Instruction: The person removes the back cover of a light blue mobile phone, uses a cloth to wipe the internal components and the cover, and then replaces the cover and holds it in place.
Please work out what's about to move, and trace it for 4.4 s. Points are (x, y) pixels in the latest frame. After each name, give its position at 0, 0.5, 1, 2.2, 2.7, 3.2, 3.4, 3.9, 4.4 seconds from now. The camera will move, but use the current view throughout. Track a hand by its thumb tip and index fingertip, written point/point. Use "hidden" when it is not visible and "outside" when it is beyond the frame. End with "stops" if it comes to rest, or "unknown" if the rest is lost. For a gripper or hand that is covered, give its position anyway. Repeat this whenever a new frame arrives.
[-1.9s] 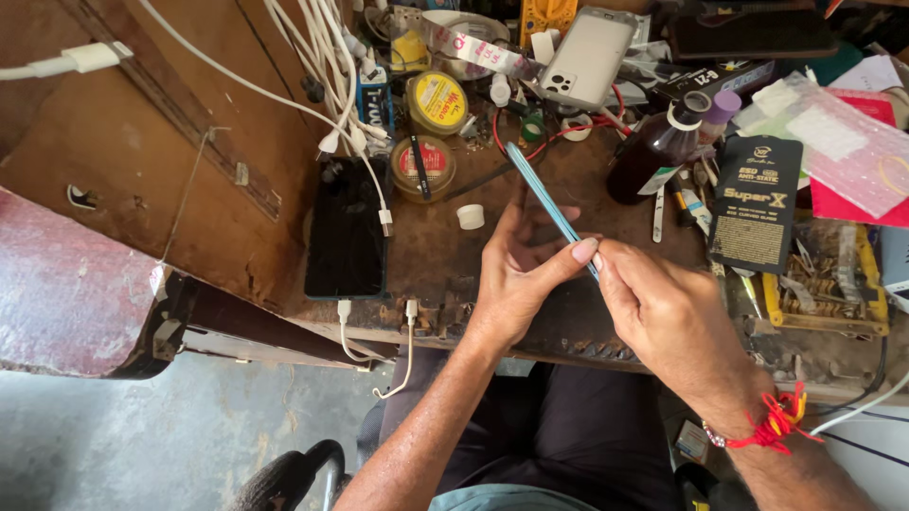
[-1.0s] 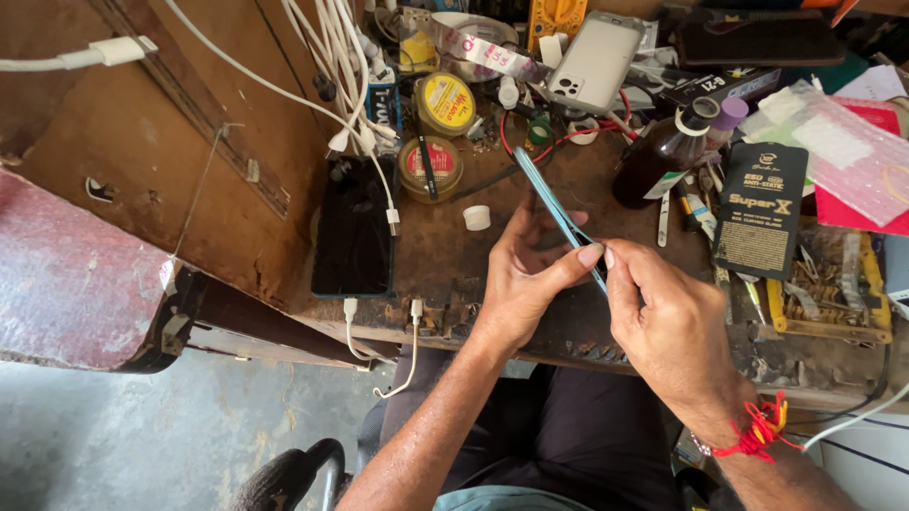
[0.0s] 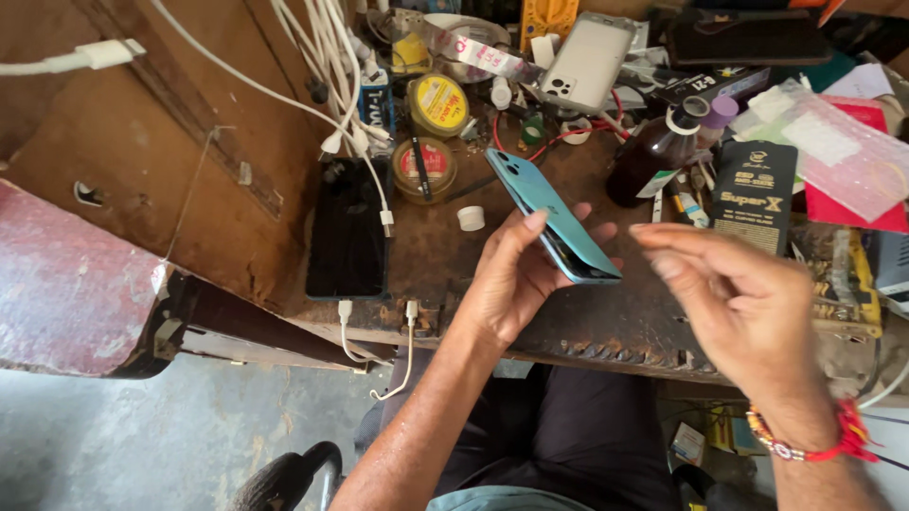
light blue smartphone: (554, 220) (560, 221) (559, 219) (567, 203) (567, 211) (589, 234) (590, 237) stops
left hand: (534, 214)/(561, 204) (542, 214)/(578, 213) (542, 209)/(573, 208) (577, 222)/(571, 171) (589, 265)/(537, 152) (492, 184)/(580, 208) (557, 218)/(591, 213) (564, 220)/(590, 208) (565, 226)/(590, 218)
right hand: (658, 256)/(651, 229) (607, 284)/(602, 248) (613, 269)/(612, 242) (652, 252)/(658, 258) (658, 220)/(659, 242) (648, 215)/(676, 206) (641, 220)/(669, 201) (618, 216)/(665, 203) (621, 220)/(659, 208)

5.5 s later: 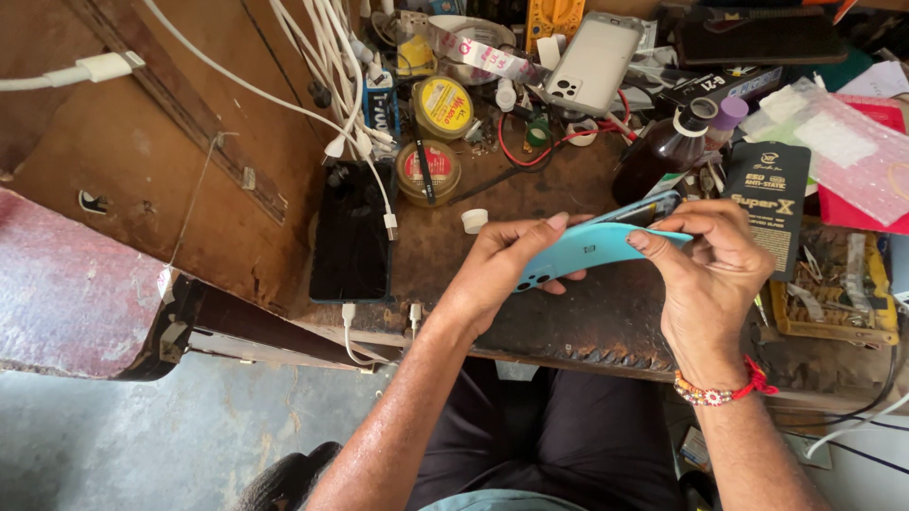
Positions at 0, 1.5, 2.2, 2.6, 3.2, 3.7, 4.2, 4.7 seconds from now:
light blue smartphone: (596, 244) (589, 195) (606, 217) (605, 218) (603, 220) (602, 219) (599, 219) (603, 229)
left hand: (558, 218)/(586, 223) (634, 201)/(594, 190) (635, 238)/(594, 158) (630, 238)/(577, 152) (622, 239)/(582, 152) (611, 237)/(575, 155) (628, 236)/(576, 147) (539, 204)/(595, 184)
right hand: (631, 240)/(659, 227) (631, 237)/(648, 219) (628, 257)/(631, 223) (627, 255)/(620, 228) (631, 249)/(627, 219) (632, 247)/(626, 219) (633, 247)/(631, 222) (664, 254)/(629, 242)

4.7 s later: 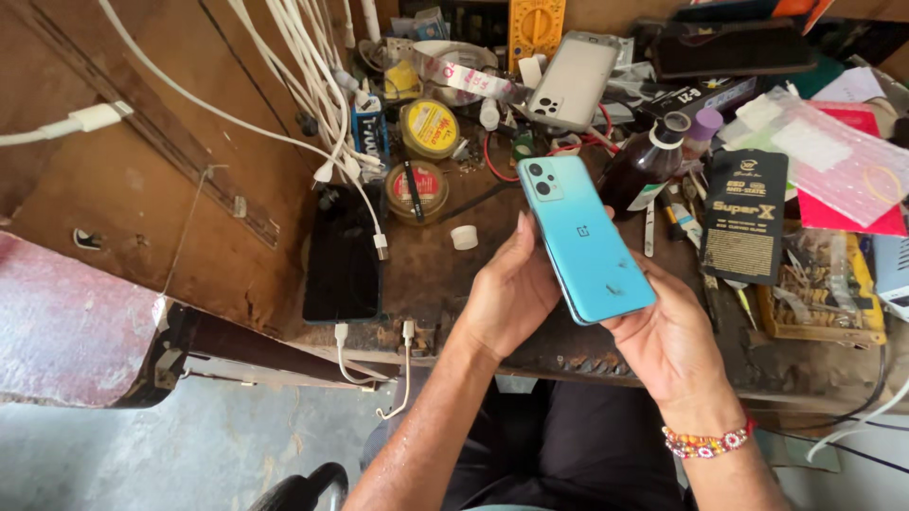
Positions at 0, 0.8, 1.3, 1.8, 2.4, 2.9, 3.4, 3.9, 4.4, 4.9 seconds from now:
light blue smartphone: (585, 238) (562, 224) (556, 222) (557, 225) (554, 227) (549, 223) (551, 230) (550, 232) (555, 231) (564, 232)
left hand: (520, 218)/(574, 196) (508, 202)/(575, 186) (504, 198)/(573, 182) (506, 201)/(574, 185) (514, 203)/(568, 194) (509, 203)/(555, 189) (515, 209)/(549, 196) (523, 212)/(545, 194) (549, 228)/(547, 193) (564, 245)/(540, 190)
right hand: (646, 261)/(612, 250) (706, 304)/(669, 256) (641, 349)/(646, 308) (681, 313)/(666, 284) (708, 259)/(618, 243) (594, 300)/(600, 295) (557, 301)/(569, 283) (583, 283)/(585, 266) (599, 278)/(604, 264) (621, 262)/(626, 257)

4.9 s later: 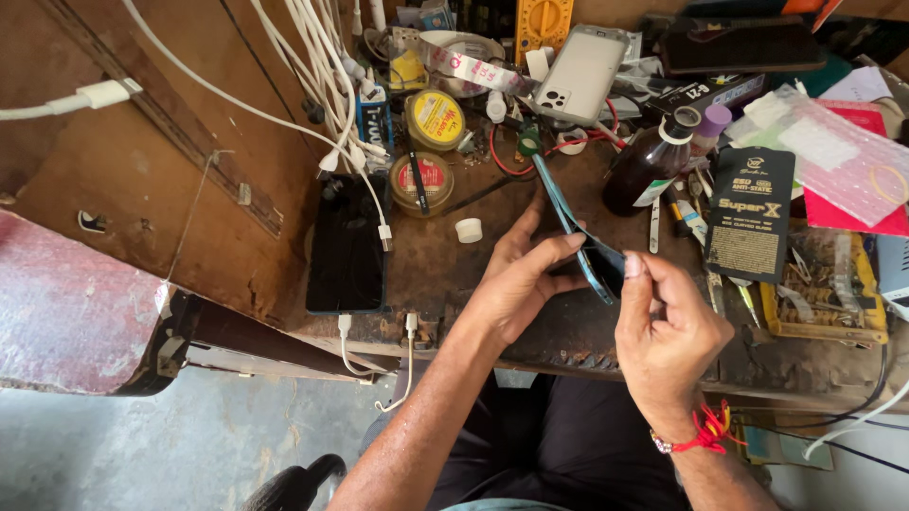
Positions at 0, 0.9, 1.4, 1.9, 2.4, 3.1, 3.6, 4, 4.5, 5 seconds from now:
left hand: (574, 241)/(549, 185) (598, 274)/(552, 176) (600, 279)/(554, 176) (599, 279)/(553, 177) (598, 273)/(554, 177) (594, 271)/(553, 181) (590, 271)/(551, 179) (589, 272)/(550, 182) (565, 246)/(538, 178) (545, 226)/(570, 181)
right hand: (631, 260)/(637, 255) (605, 232)/(602, 217) (600, 247)/(600, 221) (593, 256)/(594, 226) (592, 250)/(590, 223) (597, 240)/(592, 216) (594, 236)/(591, 215) (597, 237)/(596, 216) (644, 212)/(641, 198) (623, 285)/(628, 256)

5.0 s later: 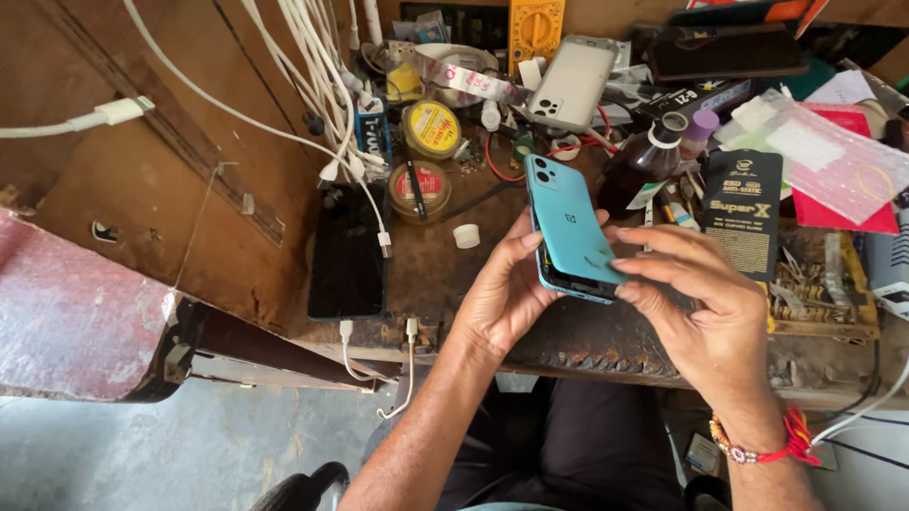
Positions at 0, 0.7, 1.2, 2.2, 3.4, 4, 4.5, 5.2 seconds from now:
left hand: (539, 230)/(563, 187) (553, 227)/(553, 177) (556, 236)/(569, 192) (564, 238)/(558, 197) (603, 258)/(563, 180) (604, 263)/(556, 174) (597, 257)/(558, 176) (591, 255)/(552, 178)
right hand: (616, 287)/(621, 258) (641, 268)/(619, 264) (614, 295)/(632, 247) (643, 266)/(657, 240) (601, 243)/(603, 214) (593, 225)/(592, 204) (588, 213)/(586, 211) (594, 211)/(591, 211)

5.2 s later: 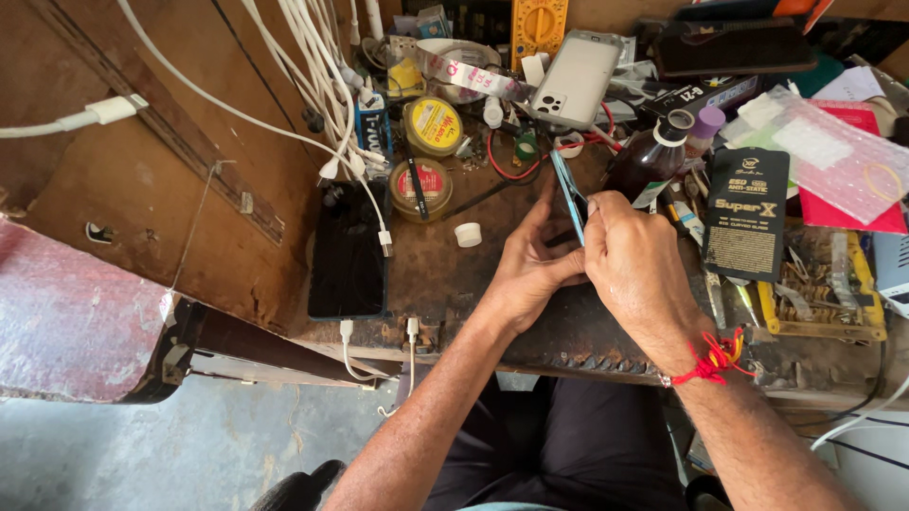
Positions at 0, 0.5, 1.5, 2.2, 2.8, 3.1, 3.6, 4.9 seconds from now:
light blue smartphone: (579, 227) (578, 227) (573, 207) (604, 207) (592, 219) (593, 218) (594, 228) (598, 226)
left hand: (593, 253)/(553, 175) (592, 251)/(555, 178) (557, 209)/(559, 162) (593, 197)/(541, 157) (608, 221)/(558, 147) (603, 223)/(561, 145) (611, 235)/(564, 147) (615, 241)/(576, 135)
right hand: (597, 209)/(593, 209) (593, 206)/(590, 206) (640, 267)/(613, 258) (636, 275)/(651, 236) (610, 289)/(626, 254) (611, 291)/(629, 257) (657, 264)/(663, 221) (626, 207)/(623, 183)

